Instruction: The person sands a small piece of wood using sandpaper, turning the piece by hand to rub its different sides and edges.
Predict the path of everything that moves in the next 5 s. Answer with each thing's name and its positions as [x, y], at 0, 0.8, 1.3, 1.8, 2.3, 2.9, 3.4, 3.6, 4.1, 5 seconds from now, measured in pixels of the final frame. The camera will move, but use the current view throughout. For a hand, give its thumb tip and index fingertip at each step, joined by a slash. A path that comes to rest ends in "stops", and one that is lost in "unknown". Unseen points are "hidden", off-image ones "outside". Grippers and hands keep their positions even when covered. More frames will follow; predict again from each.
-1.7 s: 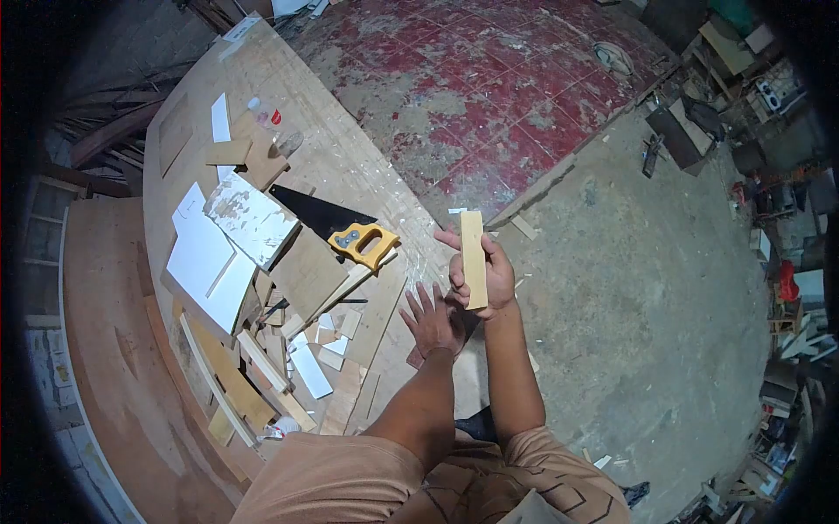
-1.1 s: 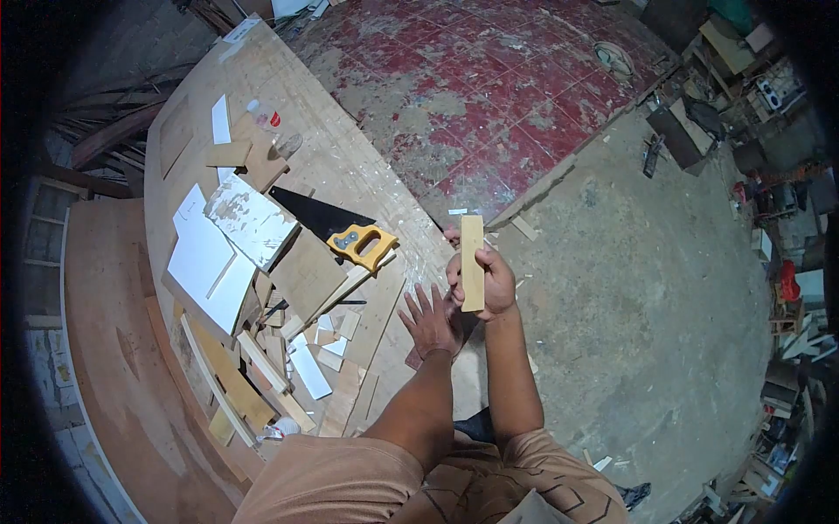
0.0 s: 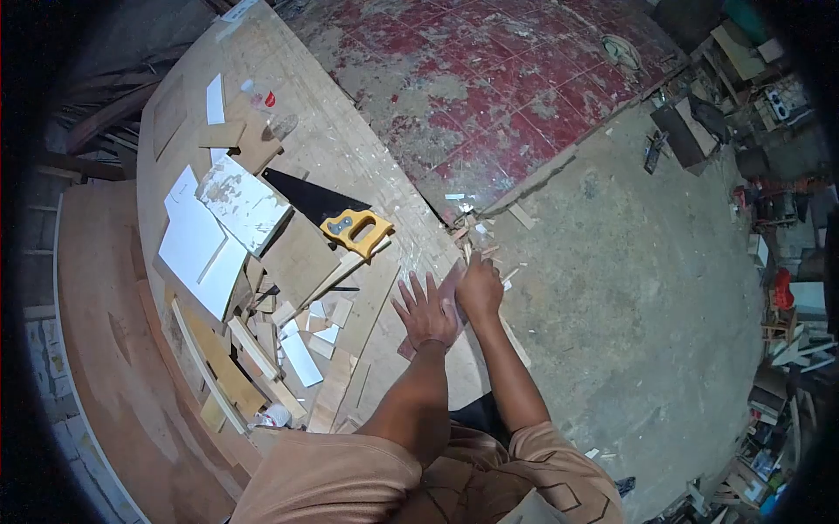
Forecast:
small light wood strip: [472, 266] [464, 272] [461, 283] [465, 290] [474, 298] [472, 308] [467, 287] [469, 293] [471, 301] [459, 246]
right hand: [466, 266]/[477, 258] [452, 279]/[463, 278] [450, 290]/[466, 287] [456, 296]/[470, 296] [469, 299]/[478, 297] [466, 312]/[475, 311] [462, 291]/[472, 288] [462, 296]/[473, 294] [465, 301]/[475, 300] [452, 253]/[462, 253]

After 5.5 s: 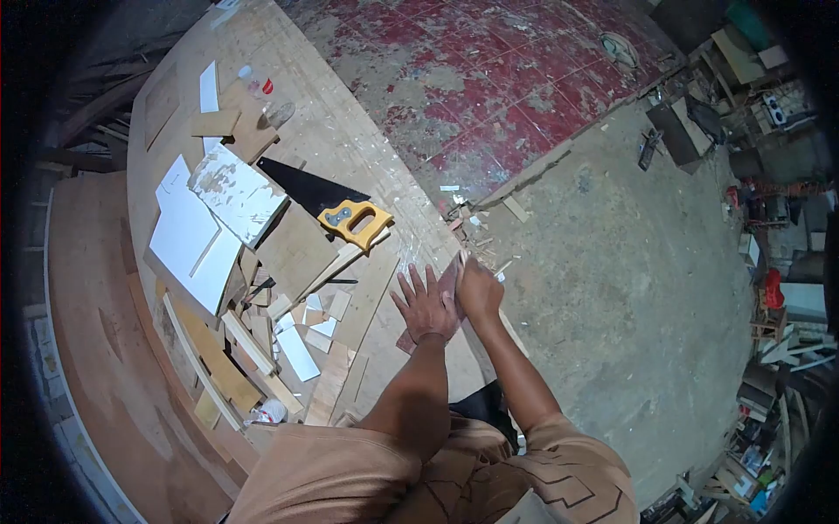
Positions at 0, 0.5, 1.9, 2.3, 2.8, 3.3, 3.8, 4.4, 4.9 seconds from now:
small light wood strip: [465, 265] [464, 281] [455, 222] [482, 225] [466, 247] [481, 249] [485, 253] [471, 246] [472, 255]
right hand: [464, 272]/[470, 272] [459, 283]/[468, 287] [452, 226]/[460, 230] [487, 200]/[471, 206] [464, 251]/[449, 212] [498, 242]/[445, 216] [497, 240]/[449, 219] [468, 235]/[460, 218] [468, 254]/[475, 248]

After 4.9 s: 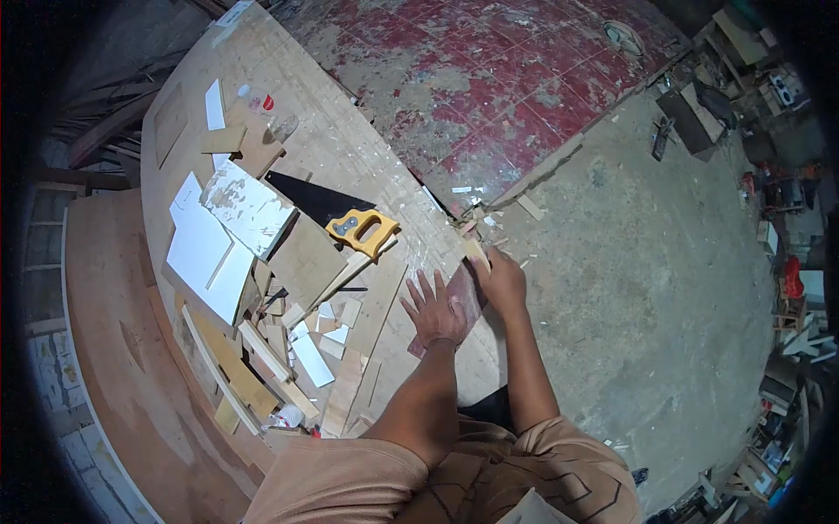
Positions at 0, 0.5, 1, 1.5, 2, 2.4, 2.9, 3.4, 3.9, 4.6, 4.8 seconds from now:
small light wood strip: [478, 259] [486, 293] [490, 296] [481, 297] [472, 268] [475, 278] [480, 316] [478, 300] [473, 258] [477, 278] [480, 304]
right hand: [473, 258]/[482, 251] [481, 293]/[495, 293] [483, 294]/[498, 293] [475, 297]/[491, 298] [466, 268]/[481, 273] [469, 280]/[484, 283] [473, 310]/[487, 313] [471, 297]/[487, 304] [467, 255]/[482, 263] [470, 277]/[485, 283] [472, 298]/[489, 302]

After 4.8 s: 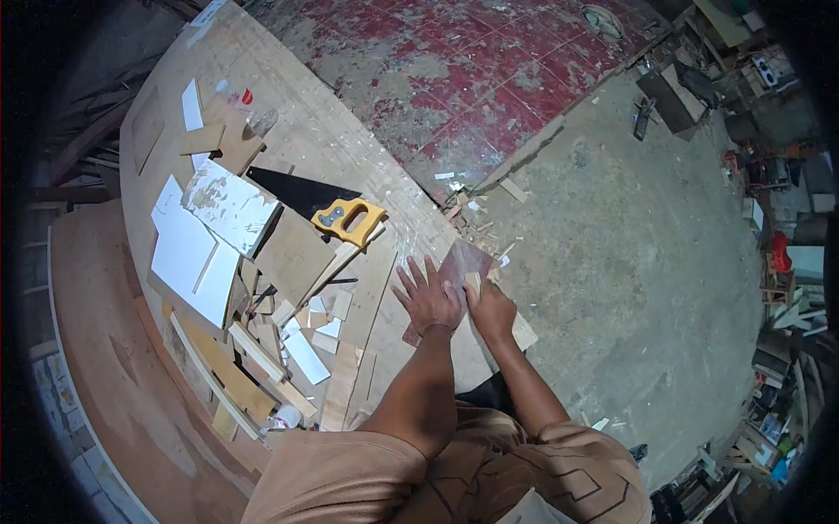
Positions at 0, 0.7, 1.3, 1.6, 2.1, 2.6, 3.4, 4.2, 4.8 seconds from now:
small light wood strip: [473, 287] [468, 275] [470, 271] [453, 205] [458, 242] [469, 275] [461, 253] [457, 231] [452, 225]
right hand: [465, 282]/[482, 284] [465, 265]/[477, 267] [466, 269]/[480, 273] [451, 209]/[464, 217] [455, 241]/[467, 249] [465, 274]/[477, 281] [458, 256]/[469, 261] [454, 237]/[468, 245] [449, 228]/[465, 238]

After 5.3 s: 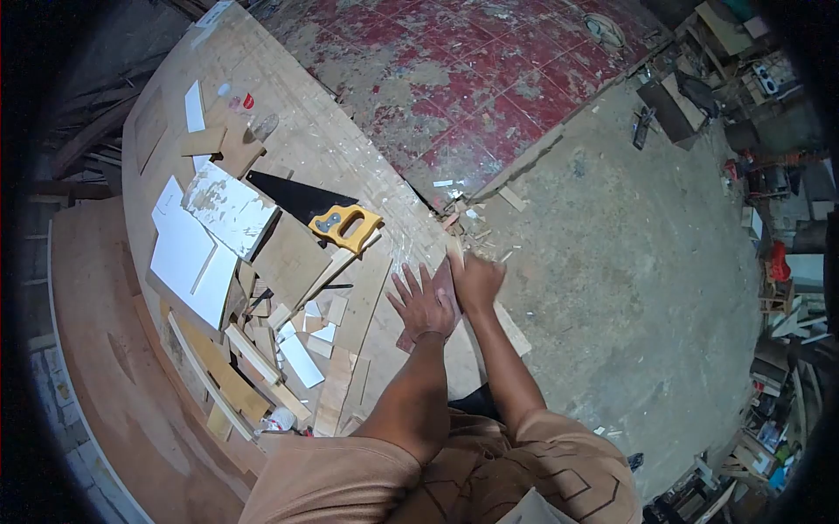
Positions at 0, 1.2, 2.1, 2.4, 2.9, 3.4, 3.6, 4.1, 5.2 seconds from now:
small light wood strip: [455, 253] [462, 275] [450, 231] [462, 290] [463, 297] [456, 253] [463, 294] [452, 193] [445, 229]
right hand: [451, 255]/[464, 263] [455, 271]/[471, 281] [447, 235]/[462, 243] [457, 285]/[469, 293] [457, 290]/[470, 298] [451, 255]/[464, 262] [456, 291]/[469, 300] [456, 171]/[446, 185] [454, 220]/[432, 204]

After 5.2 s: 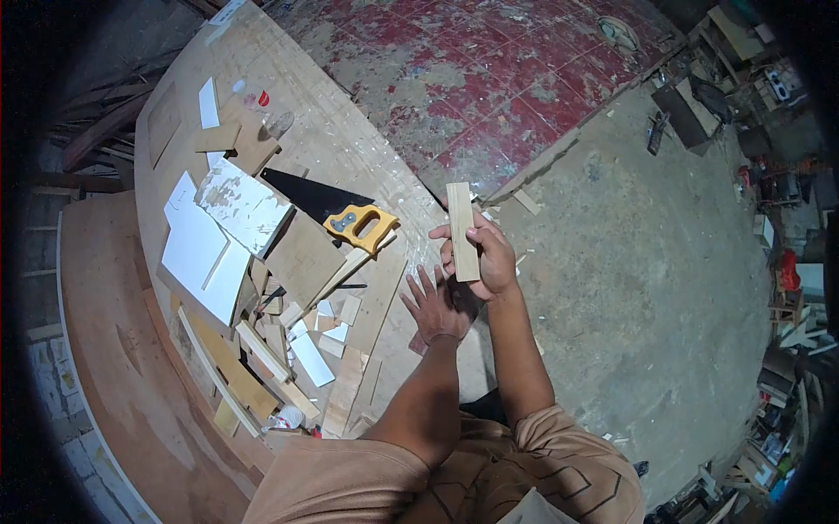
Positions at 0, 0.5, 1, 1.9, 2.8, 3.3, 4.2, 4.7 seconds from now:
small light wood strip: [463, 232] [466, 234] [469, 237] [483, 250] [474, 248] [468, 262] [478, 276] [460, 278]
left hand: [465, 295]/[438, 268] [465, 297]/[434, 265] [459, 295]/[435, 264] [470, 301]/[436, 267] [455, 297]/[434, 268] [454, 294]/[433, 268] [464, 302]/[445, 277] [458, 299]/[448, 282]
right hand: [472, 223]/[449, 206] [458, 232]/[448, 216] [450, 242]/[450, 224] [495, 250]/[440, 224] [479, 245]/[471, 230] [470, 264]/[479, 251] [485, 274]/[484, 269] [492, 289]/[510, 278]

